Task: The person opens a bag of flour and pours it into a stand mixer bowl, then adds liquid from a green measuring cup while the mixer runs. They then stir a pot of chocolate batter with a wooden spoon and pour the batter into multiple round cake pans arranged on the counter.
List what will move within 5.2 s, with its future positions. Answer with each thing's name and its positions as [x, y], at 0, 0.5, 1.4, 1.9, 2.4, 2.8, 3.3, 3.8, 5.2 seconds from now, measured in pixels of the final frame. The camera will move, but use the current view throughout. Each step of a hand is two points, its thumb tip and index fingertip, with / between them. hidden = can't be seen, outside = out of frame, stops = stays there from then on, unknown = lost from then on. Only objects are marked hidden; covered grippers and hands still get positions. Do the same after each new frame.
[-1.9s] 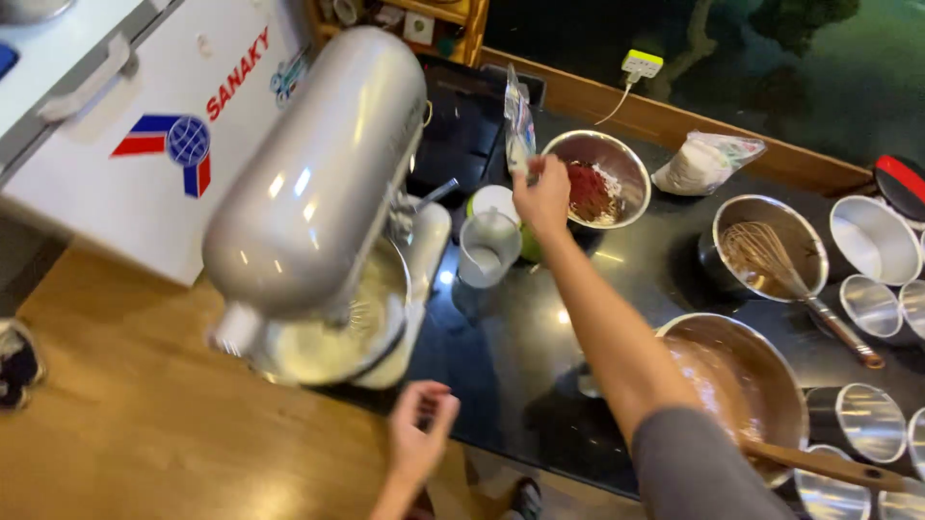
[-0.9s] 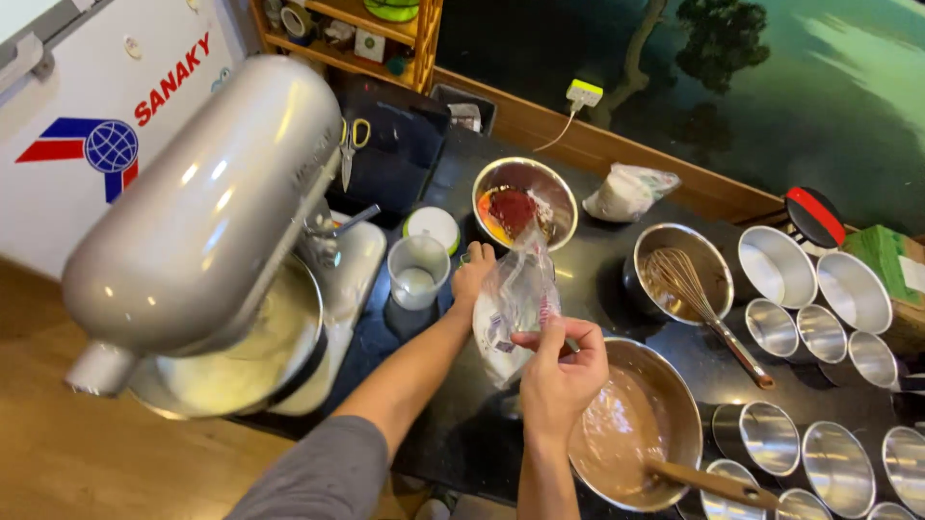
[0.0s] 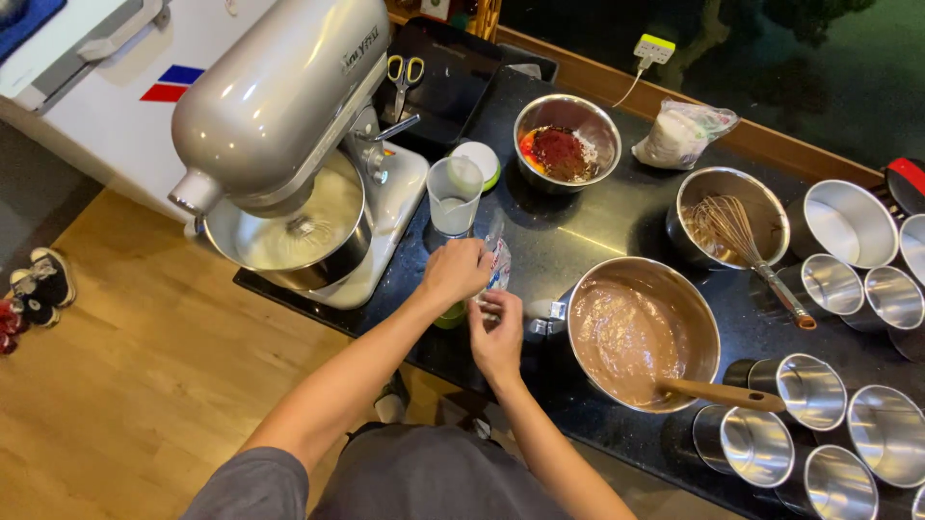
nearly empty clear sugar bag: [494, 263] [503, 257] [489, 276] [475, 297] [463, 292] [458, 285] stops
left hand: [490, 256]/[479, 260] [497, 242]/[483, 244] [439, 284]/[432, 285] [431, 293]/[431, 275] [424, 293]/[429, 277] [425, 295]/[429, 278] [424, 296]/[426, 280] [424, 288]/[424, 281] [421, 282]/[419, 273]
right hand: [471, 304]/[488, 295] [523, 290]/[511, 276] [514, 300]/[524, 294] [496, 318]/[525, 298] [490, 312]/[512, 281] [477, 311]/[503, 273] [480, 312]/[495, 272] [493, 323]/[498, 281] [530, 320]/[528, 310]

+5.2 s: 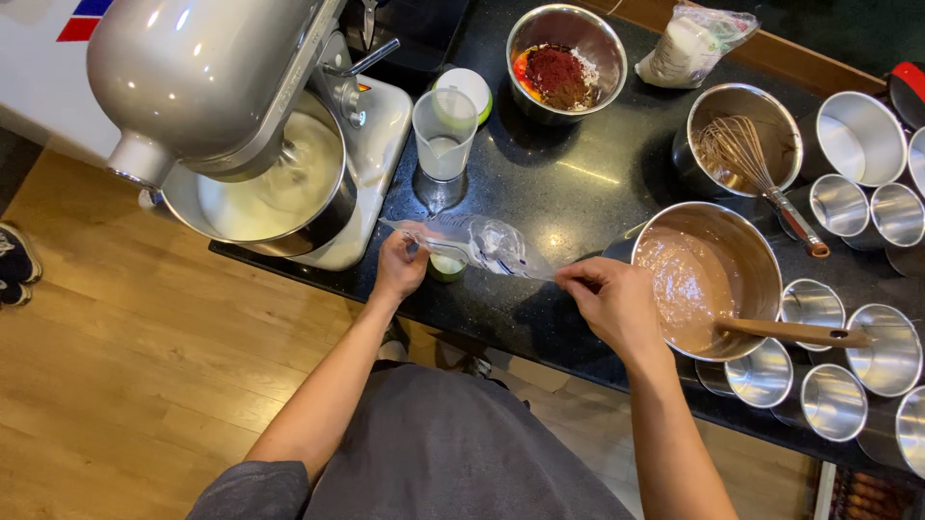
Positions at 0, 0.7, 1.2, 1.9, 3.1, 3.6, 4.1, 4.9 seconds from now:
nearly empty clear sugar bag: [477, 246] [475, 239] [500, 224] [498, 215] [449, 9] [423, 75] stops
fuller bag of white sugar: [692, 45] [692, 45] [692, 45] [692, 45] [707, 26] [666, 48] [687, 11] [491, 418]
left hand: [432, 242]/[428, 233] [433, 246]/[431, 244] [444, 249]/[438, 227] [479, 204]/[469, 191] [444, 27]/[445, 2] [416, 174]/[412, 150] [402, 217]/[398, 183] [512, 282]/[485, 280]
right hand: [566, 281]/[563, 271] [518, 269]/[526, 239] [531, 247]/[562, 236] [522, 240]/[517, 245] [684, 24]/[698, 27] [704, 46]/[702, 41] outside [521, 287]/[536, 272]

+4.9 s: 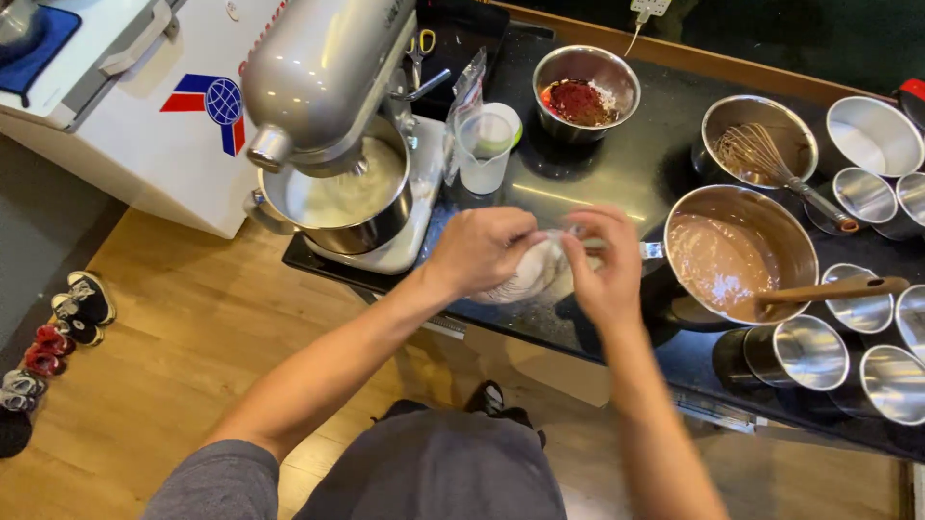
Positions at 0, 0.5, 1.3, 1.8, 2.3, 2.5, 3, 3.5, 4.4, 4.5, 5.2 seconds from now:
fuller bag of white sugar: [538, 269] [552, 242] [601, 276] [574, 267] [557, 270] [553, 267] [546, 261] [540, 261] stops
left hand: [543, 236]/[521, 239] [540, 201]/[529, 215] [596, 200]/[585, 226] [500, 234]/[509, 224] [491, 247]/[493, 238] [491, 247]/[490, 241] [487, 246]/[488, 243] stops
right hand: [550, 251]/[561, 241] [582, 256]/[547, 237] [544, 287]/[587, 262] [545, 302]/[569, 276] [540, 304]/[561, 280] [539, 301]/[558, 280] [539, 294]/[560, 273] [540, 289]/[567, 262] stops

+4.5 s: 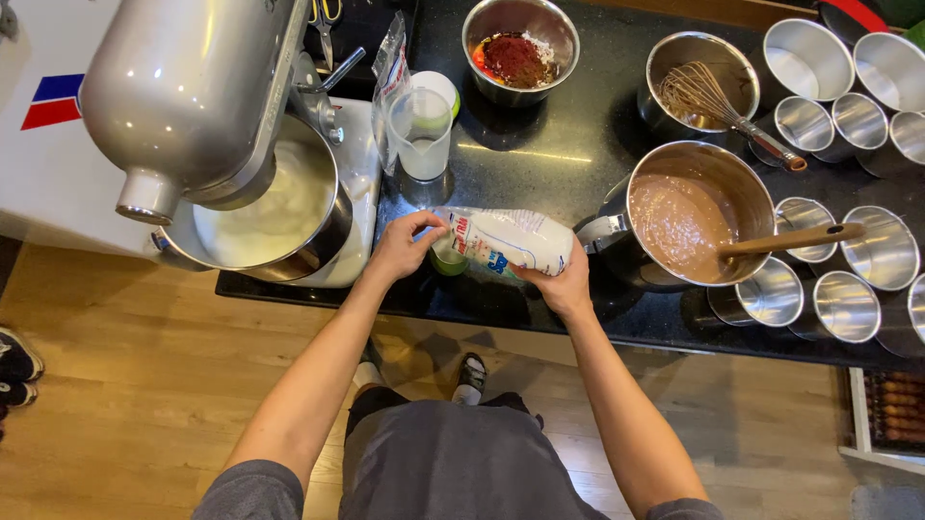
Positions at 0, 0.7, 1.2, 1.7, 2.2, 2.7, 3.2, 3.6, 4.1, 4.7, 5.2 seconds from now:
fuller bag of white sugar: [506, 243] [507, 244] [511, 244] [520, 241] [521, 252] [518, 248] [513, 240] [520, 239] [516, 111] [470, 12] [433, 4]
left hand: [444, 231]/[445, 227] [443, 232]/[443, 228] [449, 230]/[449, 227] [455, 227]/[454, 224] [474, 227]/[470, 224] [485, 218]/[483, 215] [501, 205]/[498, 210] [539, 201]/[502, 215] [532, 50]/[524, 65] outside [568, 32]/outside
right hand: [513, 267]/[535, 230] [512, 267]/[534, 229] [522, 268]/[539, 235] [531, 271]/[541, 247] [537, 279]/[533, 261] [536, 273]/[512, 265] [542, 245]/[497, 259] [542, 239]/[503, 252] [559, 175]/[512, 187] [551, 203]/[530, 212] [535, 185]/[532, 185]

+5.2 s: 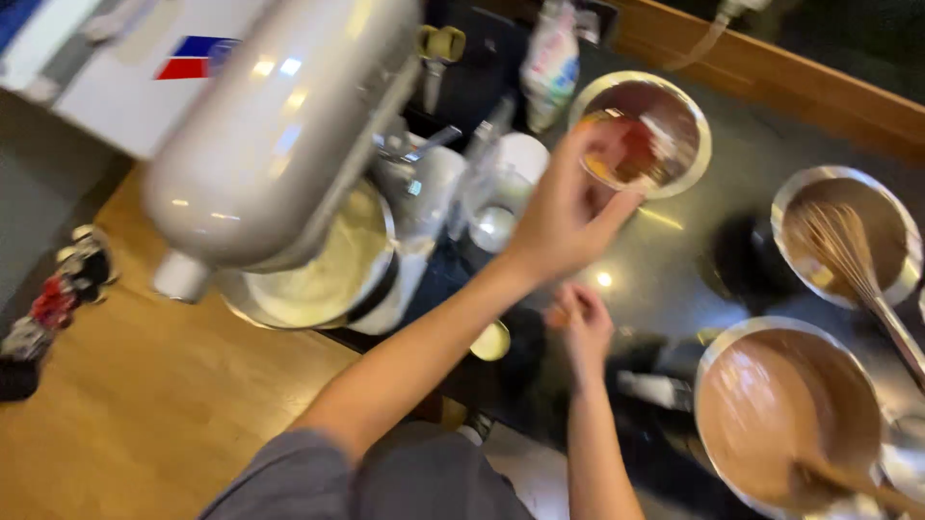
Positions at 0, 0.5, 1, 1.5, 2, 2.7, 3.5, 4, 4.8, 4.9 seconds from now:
small green measuring cup: [490, 341] [463, 309] [414, 285] [366, 250] [352, 254] [339, 257] [333, 270] stops
left hand: [628, 194]/[601, 136] [352, 370]/[336, 353] [148, 319]/[107, 303] [211, 322]/[121, 241] [211, 324]/[126, 245] [210, 324]/[122, 246] stops
right hand: [564, 295]/[562, 290] [483, 340]/[494, 300] [374, 314]/[401, 275] [317, 289]/[328, 229] [310, 292]/[306, 229] [296, 303]/[285, 234] [290, 317]/[266, 247] [281, 320]/[261, 246] [291, 317]/[267, 246] [294, 317]/[268, 245]

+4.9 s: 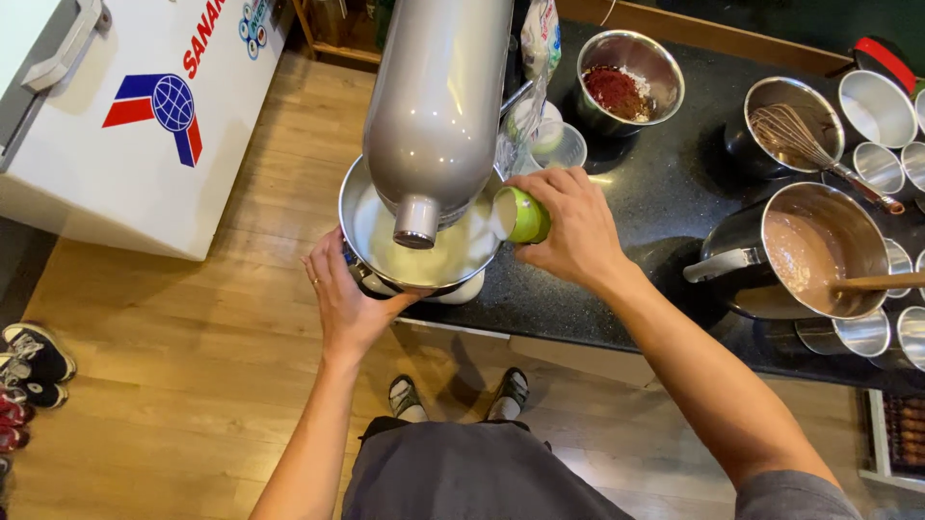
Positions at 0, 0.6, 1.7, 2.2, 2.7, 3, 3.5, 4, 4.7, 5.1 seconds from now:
small green measuring cup: [520, 215] [518, 215] [515, 221] [516, 191] [506, 232] [509, 232] [507, 232] [514, 220] [515, 227] [513, 232]
right hand: [523, 250]/[509, 184] [521, 251]/[507, 186] [518, 259]/[502, 192] [511, 231]/[508, 162] [514, 268]/[497, 198] [517, 271]/[498, 201] [516, 273]/[497, 200] [521, 256]/[506, 188] [521, 266]/[503, 198] [523, 264]/[504, 199]

